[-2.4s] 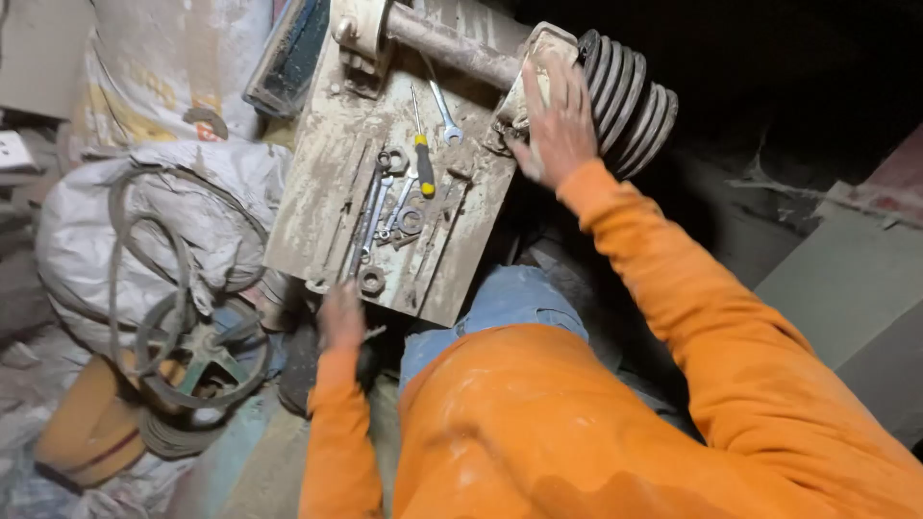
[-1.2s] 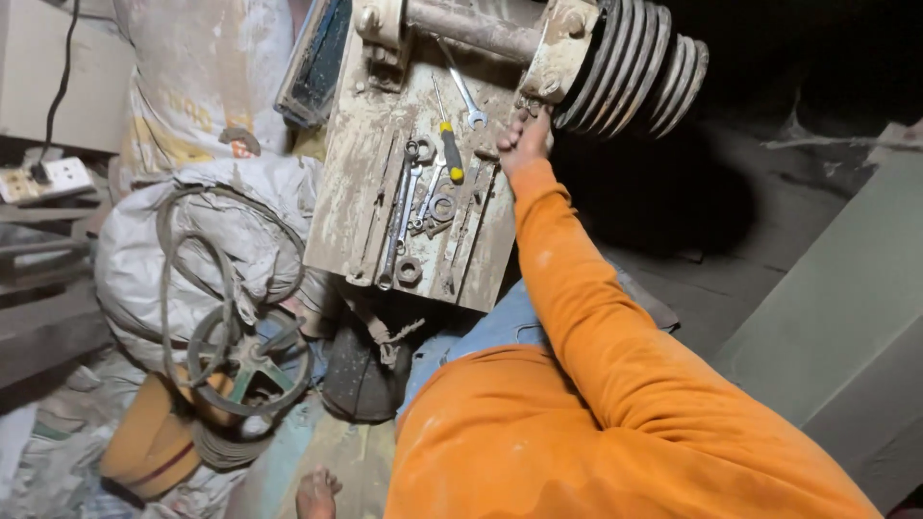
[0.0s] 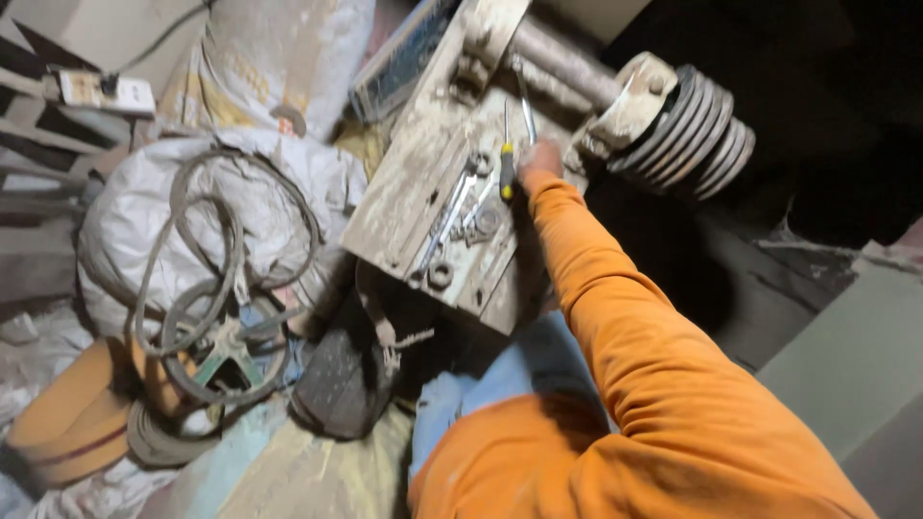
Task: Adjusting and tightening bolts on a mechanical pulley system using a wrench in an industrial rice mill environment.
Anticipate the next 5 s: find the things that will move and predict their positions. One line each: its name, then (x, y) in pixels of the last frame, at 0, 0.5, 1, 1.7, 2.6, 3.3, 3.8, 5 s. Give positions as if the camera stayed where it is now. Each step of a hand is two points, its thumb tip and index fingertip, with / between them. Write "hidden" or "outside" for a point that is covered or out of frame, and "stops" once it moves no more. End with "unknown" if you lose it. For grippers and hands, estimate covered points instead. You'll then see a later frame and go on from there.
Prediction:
steel combination wrench: (526, 112) (521, 127) (776, 337) (799, 417) outside outside outside (747, 135)
right hand: (522, 144)/(528, 147) (528, 167)/(534, 155) (748, 336)/(744, 348) (784, 408)/(784, 409) outside outside (866, 194)/(830, 164) (821, 38)/(817, 3)

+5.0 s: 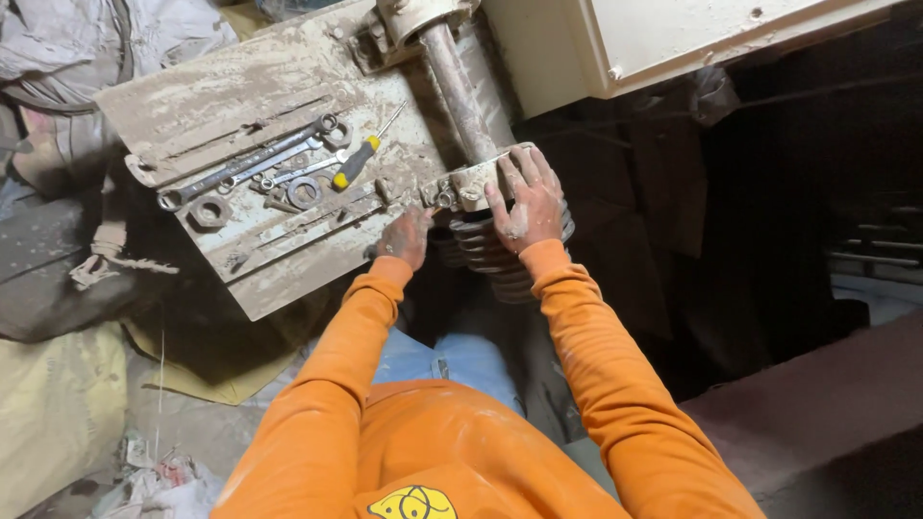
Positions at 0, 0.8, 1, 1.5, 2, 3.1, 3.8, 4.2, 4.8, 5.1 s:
steel combination wrench: (407, 228) (403, 225) (400, 226) (390, 219) (352, 149) (438, 261) (433, 259) (430, 263) (426, 255) (421, 256)
left hand: (428, 212)/(421, 218) (426, 215)/(414, 220) (418, 220)/(407, 216) (388, 225)/(412, 217) (375, 166)/(365, 163) (442, 232)/(445, 251) (439, 228)/(445, 248) (438, 228)/(442, 245) (438, 224)/(438, 239) (437, 223)/(433, 237)

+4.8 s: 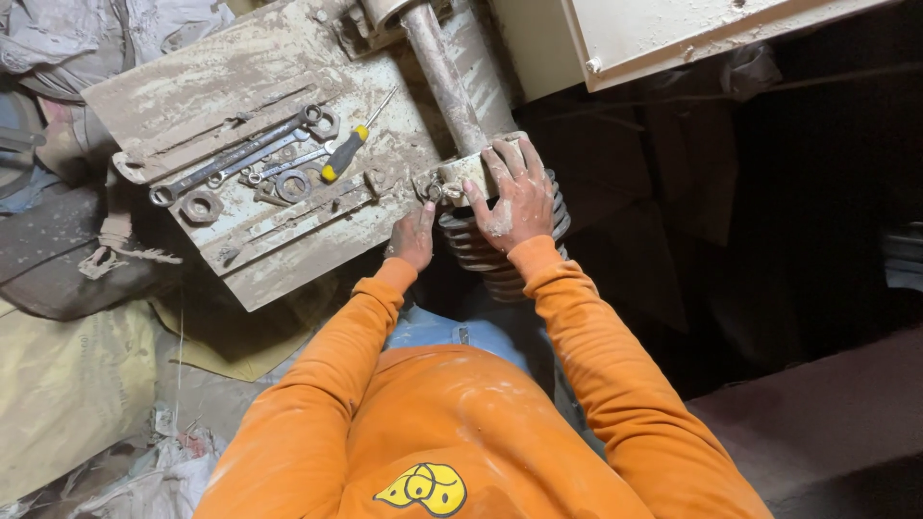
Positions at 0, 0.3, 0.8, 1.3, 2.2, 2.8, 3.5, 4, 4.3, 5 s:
steel combination wrench: (418, 238) (413, 238) (394, 229) (392, 222) (380, 229) (423, 238) (430, 231) (429, 219) (430, 215) (421, 242)
left hand: (430, 205)/(431, 220) (429, 204)/(425, 218) (427, 200)/(412, 208) (422, 213)/(407, 205) (357, 211)/(374, 201) (423, 226)/(424, 233) (429, 222)/(428, 233) (434, 216)/(430, 222) (435, 218)/(430, 222) (449, 206)/(441, 178)
right hand: (468, 185)/(486, 154) (468, 185)/(485, 155) (467, 186)/(486, 155) (465, 187)/(484, 156) (455, 218)/(468, 180) (433, 286)/(435, 298) (389, 263)/(412, 239) (384, 262)/(389, 252) (387, 260)/(393, 249) (410, 248)/(418, 238)

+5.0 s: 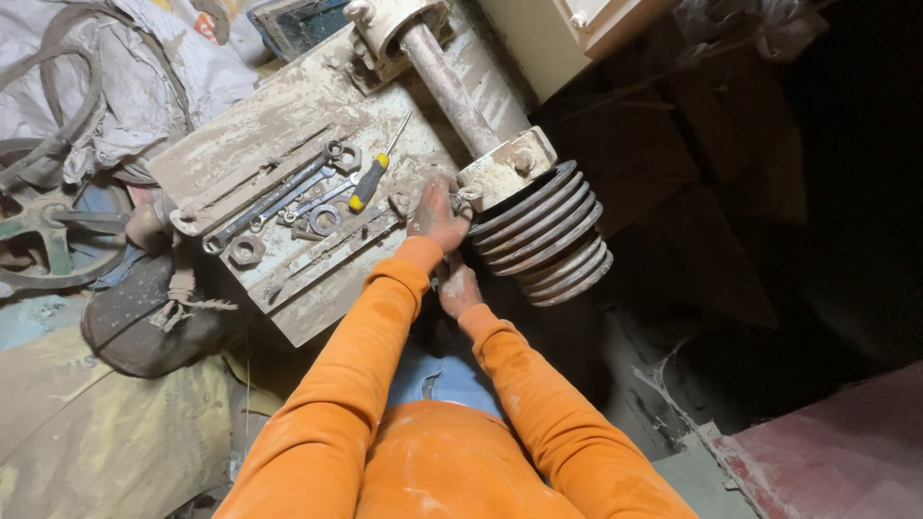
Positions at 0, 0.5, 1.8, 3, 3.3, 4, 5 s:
left hand: (465, 211)/(453, 184) (464, 211)/(452, 184) (464, 205)/(453, 177) (459, 203)/(454, 182) (459, 190)/(441, 176) (462, 203)/(435, 166) (448, 194)/(449, 206)
right hand: (437, 262)/(445, 252) (437, 275)/(442, 272) (427, 279)/(436, 263) (432, 282)/(440, 271) (444, 268)/(448, 263) (456, 261)/(462, 258) (403, 286)/(409, 262)

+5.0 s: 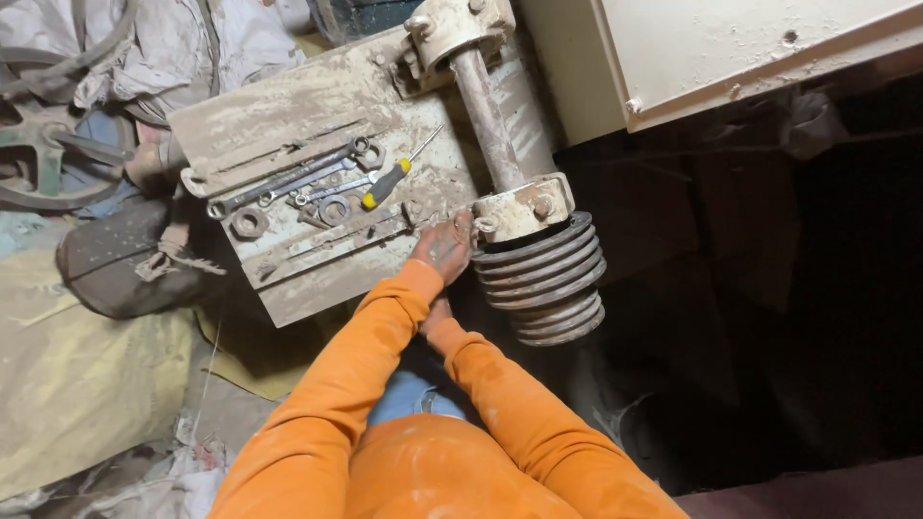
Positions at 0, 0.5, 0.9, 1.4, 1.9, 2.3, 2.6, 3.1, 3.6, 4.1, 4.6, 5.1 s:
steel combination wrench: (472, 278) (473, 280) (470, 280) (473, 281) (461, 276) (455, 276) (452, 275) (446, 275) (466, 270) stops
left hand: (468, 225)/(466, 234) (474, 243)/(471, 216) (483, 237)/(469, 221) (484, 230)/(468, 221) (478, 215)/(483, 241) (481, 232)/(473, 224) (470, 227)/(467, 221) (478, 231)/(465, 209) (472, 244)/(471, 236) (470, 233)/(461, 207) (473, 242)/(464, 209) (471, 242)/(466, 212)
right hand: (404, 301)/(414, 278) (467, 302)/(468, 288) (464, 306)/(465, 293) (470, 301)/(468, 304) (453, 293)/(455, 297) (435, 280)/(450, 264) (409, 285)/(417, 263) (429, 287)/(428, 280) (459, 297)/(464, 286) (462, 289)/(460, 284) (451, 285)/(440, 293) (450, 284)/(438, 295)

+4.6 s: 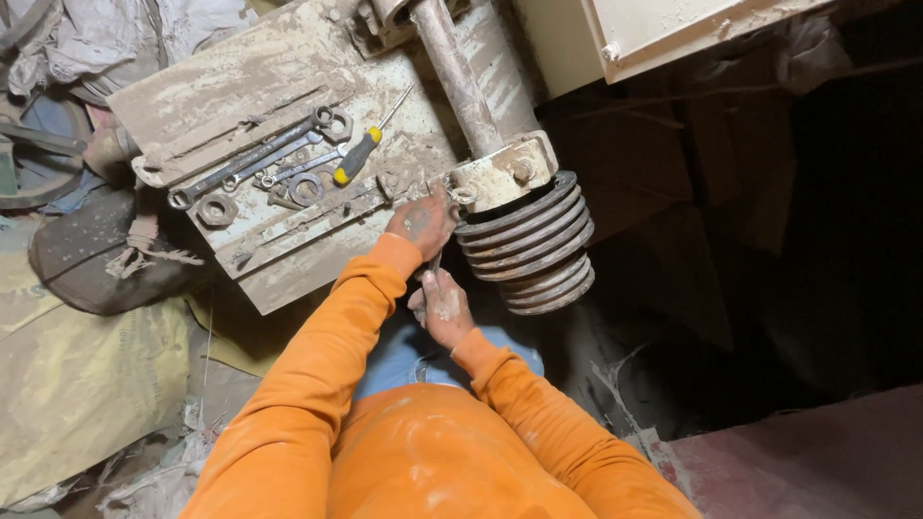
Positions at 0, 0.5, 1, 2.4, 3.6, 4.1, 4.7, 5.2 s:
steel combination wrench: (437, 259) (437, 258) (427, 262) (247, 383) hidden hidden (284, 413) (264, 420)
left hand: (449, 223)/(437, 188) (447, 223)/(440, 191) (442, 224)/(433, 206) (248, 342)/(250, 335) unknown
right hand: (428, 275)/(416, 283) (427, 271)/(416, 282) (421, 272)/(410, 278) (428, 224)/(434, 218) (418, 172)/(429, 166) (426, 162)/(437, 157) (430, 159)/(437, 150) (409, 169)/(414, 166)

